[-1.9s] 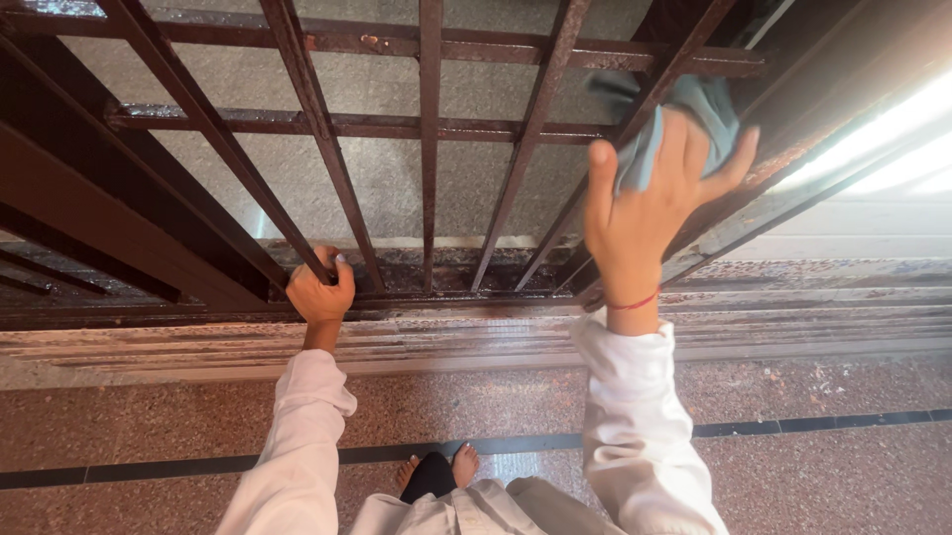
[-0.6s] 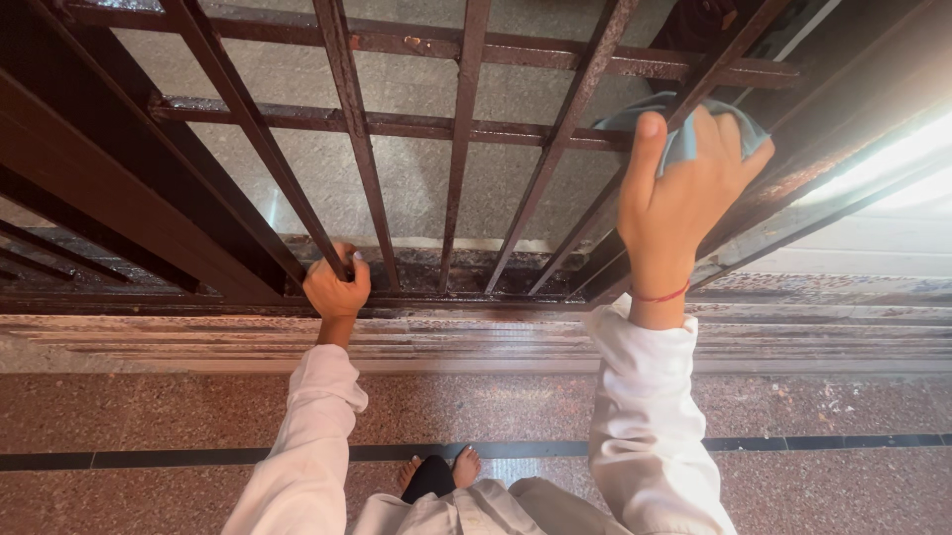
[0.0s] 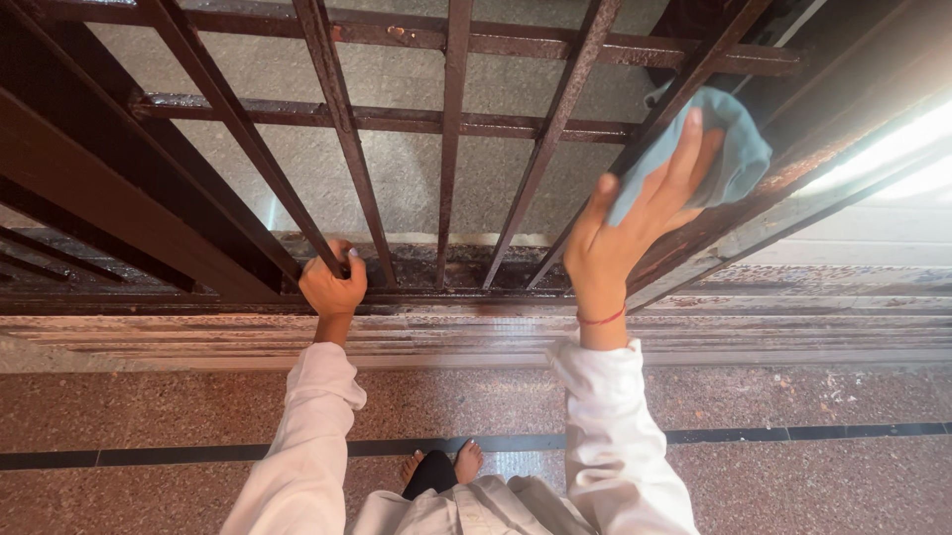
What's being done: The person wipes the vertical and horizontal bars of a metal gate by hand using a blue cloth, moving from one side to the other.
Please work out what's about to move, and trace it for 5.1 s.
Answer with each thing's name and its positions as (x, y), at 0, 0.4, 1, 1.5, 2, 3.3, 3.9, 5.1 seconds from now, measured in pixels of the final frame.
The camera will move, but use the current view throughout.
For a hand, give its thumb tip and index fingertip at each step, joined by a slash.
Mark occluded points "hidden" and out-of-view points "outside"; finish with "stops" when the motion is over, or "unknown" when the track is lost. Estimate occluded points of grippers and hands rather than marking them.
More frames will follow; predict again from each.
blue cloth: (705, 152) (660, 175) (693, 165) (686, 121) (708, 140) (611, 153) (620, 135) (616, 142)
right hand: (612, 180)/(676, 123) (584, 203)/(659, 156) (594, 198)/(664, 141) (651, 115)/(646, 130) (625, 171)/(672, 115) (529, 195)/(595, 129) (534, 173)/(577, 137) (531, 180)/(585, 121)

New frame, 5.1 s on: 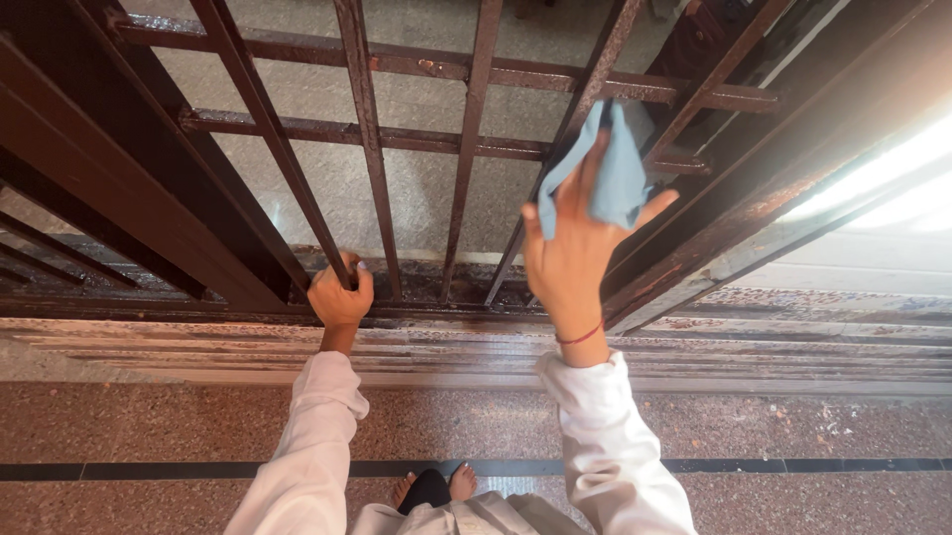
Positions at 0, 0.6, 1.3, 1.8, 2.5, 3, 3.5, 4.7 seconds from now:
blue cloth: (604, 166) (602, 171) (608, 133) (600, 143) (611, 152) (613, 153) (619, 160) (614, 142)
right hand: (524, 198)/(576, 147) (525, 203)/(579, 153) (504, 141)/(563, 161) (546, 171)/(573, 140) (533, 183)/(590, 135) (533, 188)/(601, 136) (528, 201)/(603, 140) (528, 135)/(561, 159)

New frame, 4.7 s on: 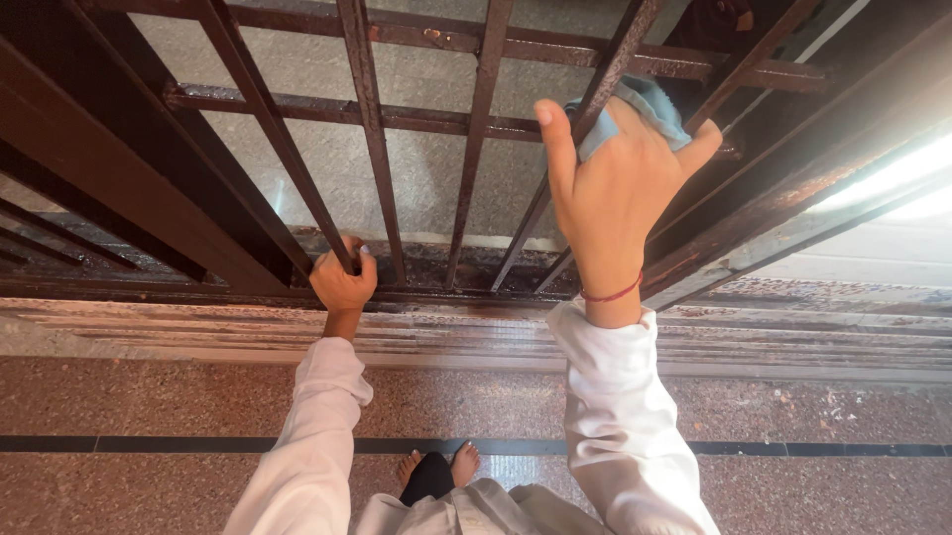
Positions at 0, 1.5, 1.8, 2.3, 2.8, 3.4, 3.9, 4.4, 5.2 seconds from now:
blue cloth: (637, 116) (531, 165) (564, 142) (561, 117) (553, 132) (573, 108) (551, 157) (554, 137) (556, 165)
right hand: (543, 107)/(577, 134) (450, 257)/(516, 138) (498, 178)/(511, 159) (533, 163)/(523, 136) (524, 162)/(514, 136) (545, 146)/(529, 161) (529, 176)/(516, 146) (527, 175)/(519, 131) (523, 188)/(523, 143)

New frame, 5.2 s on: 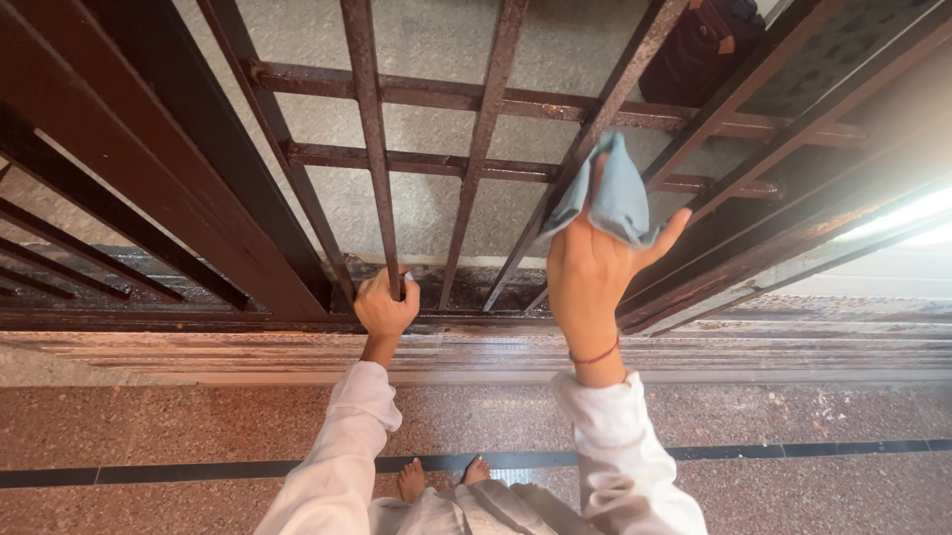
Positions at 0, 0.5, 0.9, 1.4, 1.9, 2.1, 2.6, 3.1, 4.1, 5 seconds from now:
blue cloth: (610, 193) (609, 160) (604, 184) (836, 151) (823, 150) (831, 114) (827, 128) (818, 138) (833, 142) (827, 115)
right hand: (577, 214)/(581, 175) (589, 185)/(582, 158) (584, 208)/(582, 185) (779, 178)/(824, 140) (760, 183)/(789, 122) (778, 171)/(790, 111) (775, 174)/(799, 97) (765, 162)/(802, 106) (767, 174)/(803, 104) (755, 160)/(795, 94)

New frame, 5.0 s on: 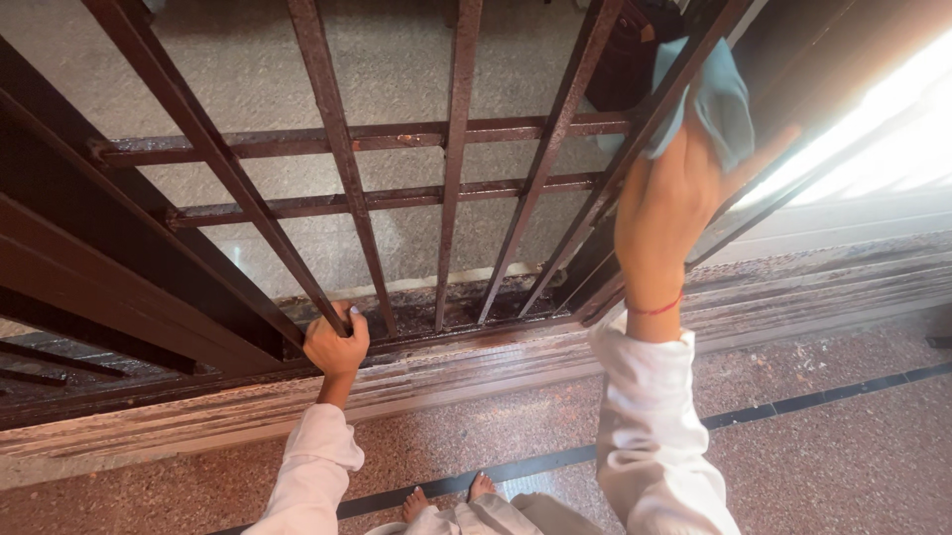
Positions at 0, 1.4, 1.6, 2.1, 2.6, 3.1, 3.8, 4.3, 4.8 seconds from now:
blue cloth: (707, 98) (709, 129) (699, 154) (639, 107) (618, 136) (620, 135) (624, 142) (629, 129) (642, 84)
right hand: (654, 149)/(673, 83) (675, 152)/(693, 96) (658, 176)/(677, 133) (608, 153)/(605, 69) (593, 177)/(595, 108) (576, 177)/(593, 110) (568, 183)/(582, 120) (592, 172)/(601, 101) (598, 138)/(587, 108)

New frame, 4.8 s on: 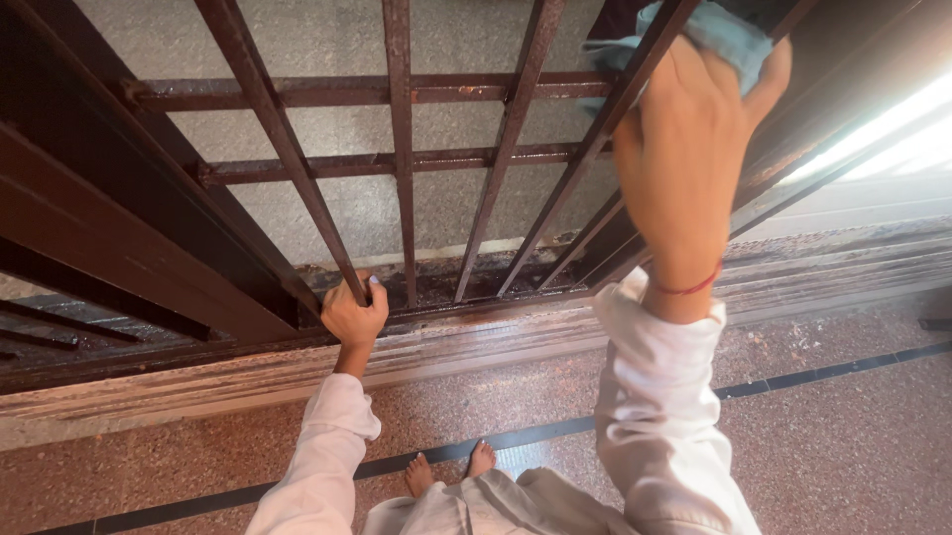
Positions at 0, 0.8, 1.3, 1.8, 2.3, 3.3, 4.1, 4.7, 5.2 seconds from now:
blue cloth: (699, 42) (698, 72) (688, 58) (687, 89) (694, 85) (689, 158) (574, 117) (577, 131) (582, 93)
right hand: (644, 101)/(638, 68) (650, 121)/(659, 41) (638, 134)/(658, 41) (599, 145)/(634, 69) (621, 144)/(641, 65) (626, 175)/(679, 126) (536, 160)/(546, 89) (535, 186)/(540, 112) (544, 139)/(543, 55)

